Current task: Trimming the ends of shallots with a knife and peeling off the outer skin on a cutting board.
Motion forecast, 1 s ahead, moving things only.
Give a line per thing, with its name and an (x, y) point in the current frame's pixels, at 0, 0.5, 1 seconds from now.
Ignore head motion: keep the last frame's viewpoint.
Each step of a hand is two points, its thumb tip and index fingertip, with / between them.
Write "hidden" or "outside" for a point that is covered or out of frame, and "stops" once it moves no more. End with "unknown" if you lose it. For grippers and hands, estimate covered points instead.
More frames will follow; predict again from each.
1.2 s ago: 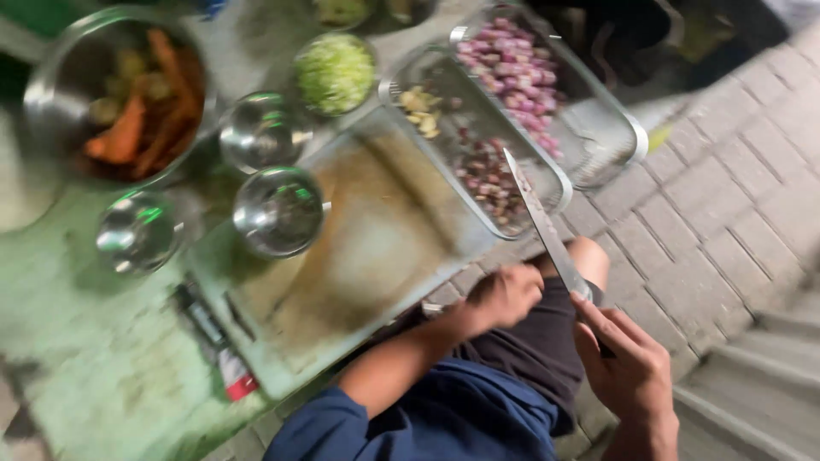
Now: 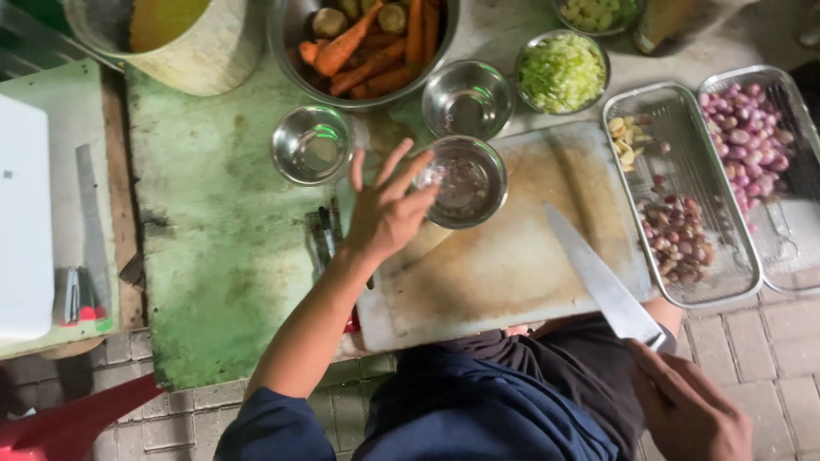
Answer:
large kitchen knife: (615, 297) (622, 389) (579, 380)
left hand: (435, 192)/(437, 191) (550, 215)/(561, 214) (557, 224)/(559, 223)
right hand: (640, 364)/(635, 344) (639, 448)/(632, 416) (598, 432)/(588, 403)

